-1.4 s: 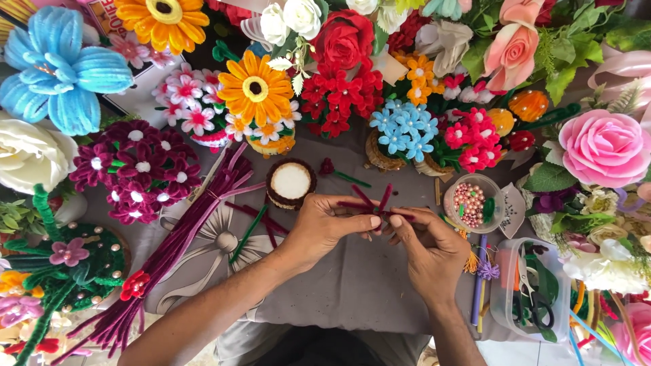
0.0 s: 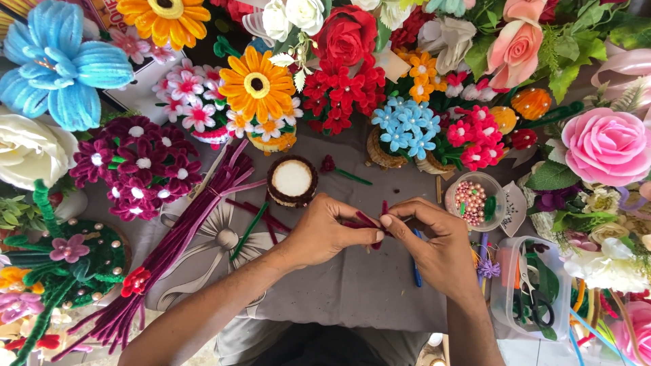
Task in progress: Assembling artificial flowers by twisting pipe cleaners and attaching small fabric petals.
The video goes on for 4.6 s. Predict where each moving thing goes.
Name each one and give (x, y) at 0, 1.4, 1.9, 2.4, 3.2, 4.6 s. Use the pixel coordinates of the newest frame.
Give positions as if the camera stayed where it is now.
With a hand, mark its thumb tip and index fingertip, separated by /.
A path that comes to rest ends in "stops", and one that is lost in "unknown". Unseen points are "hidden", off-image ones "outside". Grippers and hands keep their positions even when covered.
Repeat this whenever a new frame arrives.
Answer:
left hand: (381, 237)/(382, 228) (378, 226)/(379, 223) (381, 223)/(383, 225) (382, 223)/(384, 222) (383, 221)/(387, 222) (378, 225)/(380, 225)
right hand: (384, 217)/(383, 221) (394, 240)/(395, 217) (394, 227)/(399, 225) (395, 223)/(404, 218) (393, 219)/(392, 214) (384, 232)/(390, 222)

